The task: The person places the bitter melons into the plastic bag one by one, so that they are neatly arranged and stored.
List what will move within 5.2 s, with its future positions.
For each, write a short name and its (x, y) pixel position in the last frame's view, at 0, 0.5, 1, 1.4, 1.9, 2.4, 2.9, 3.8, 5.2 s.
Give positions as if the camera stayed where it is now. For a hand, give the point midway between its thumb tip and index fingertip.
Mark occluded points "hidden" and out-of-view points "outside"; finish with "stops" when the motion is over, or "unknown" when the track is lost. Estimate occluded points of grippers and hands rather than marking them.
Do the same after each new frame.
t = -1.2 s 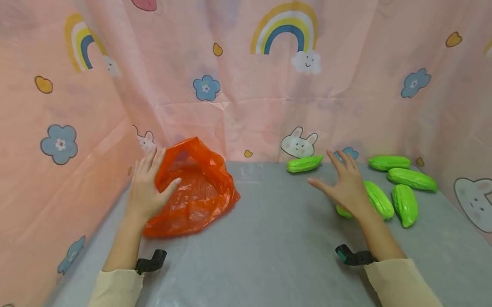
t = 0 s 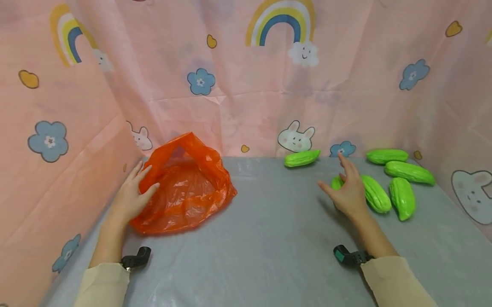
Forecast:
orange plastic bag: (184, 185) (183, 186) (188, 184) (195, 182) (200, 183) (200, 184) (201, 184) (198, 185) (197, 185)
green bitter melon: (342, 192) (342, 192) (342, 192) (342, 192) (341, 192) (334, 193) (332, 193) (301, 185) (232, 173)
left hand: (164, 174) (159, 174) (157, 169) (165, 168) (169, 169) (173, 170) (176, 173) (172, 169) (173, 170)
right hand: (334, 168) (336, 173) (340, 175) (341, 178) (339, 183) (333, 183) (334, 184) (306, 176) (240, 164)

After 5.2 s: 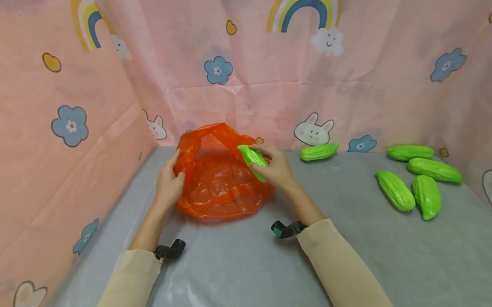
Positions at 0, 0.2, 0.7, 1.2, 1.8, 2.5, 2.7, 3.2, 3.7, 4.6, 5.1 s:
green bitter melon: (254, 163) (252, 166) (247, 175) (249, 178) (249, 178) (249, 178) stops
right hand: (257, 156) (254, 159) (249, 168) (251, 171) (252, 171) (251, 171) (252, 171) (252, 171) (252, 166) (283, 144) (308, 139)

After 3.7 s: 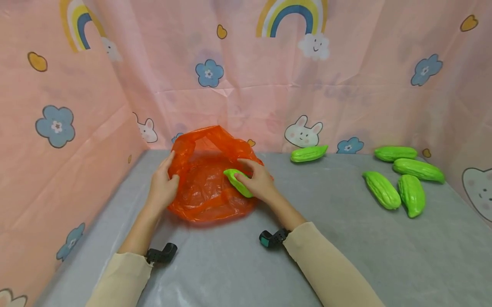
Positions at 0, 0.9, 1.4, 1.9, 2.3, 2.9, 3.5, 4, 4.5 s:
green bitter melon: (308, 153) (308, 153) (308, 153) (308, 153) (307, 153) (307, 157) (301, 155) stops
right hand: (243, 167) (273, 145) (298, 141) (312, 142) (312, 145) (308, 153) (310, 151) (308, 151) (304, 151)

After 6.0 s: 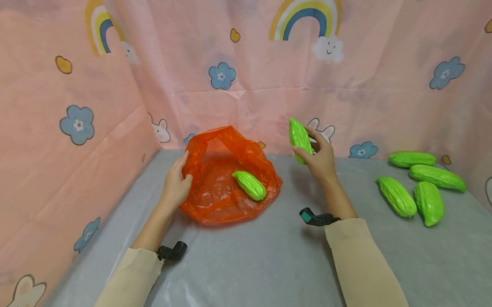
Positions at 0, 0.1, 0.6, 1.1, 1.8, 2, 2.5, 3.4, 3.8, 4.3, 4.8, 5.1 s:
green bitter melon: (300, 141) (299, 140) (292, 140) (281, 144) (261, 153) (257, 156) (245, 167) (237, 182) (236, 185) (236, 188) stops
right hand: (305, 136) (303, 135) (295, 134) (283, 138) (264, 149) (260, 152) (247, 163) (239, 180) (238, 183) (237, 186) stops

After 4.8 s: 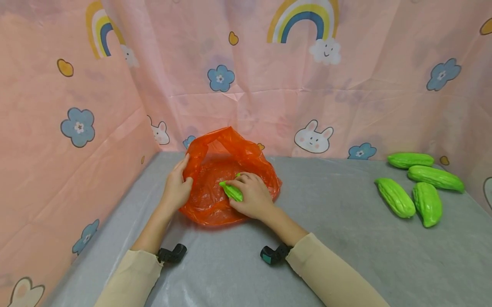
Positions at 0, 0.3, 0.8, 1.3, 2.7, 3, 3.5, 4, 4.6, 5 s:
right hand: (235, 190) (234, 189) (233, 183) (252, 178) (332, 166) (346, 161) (371, 157) (387, 164) (390, 173) (387, 176)

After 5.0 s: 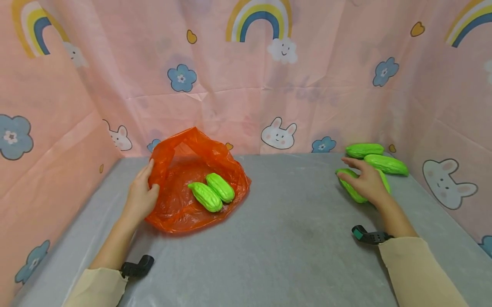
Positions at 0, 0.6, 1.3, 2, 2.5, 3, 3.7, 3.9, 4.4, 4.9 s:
green bitter melon: (352, 185) (350, 183) (347, 175) (319, 170) (286, 168) (254, 168) (204, 175) (197, 178) (191, 189) (186, 200)
right hand: (346, 166) (346, 170) (342, 164) (314, 159) (282, 156) (252, 155) (204, 169) (197, 173) (189, 184) (184, 193)

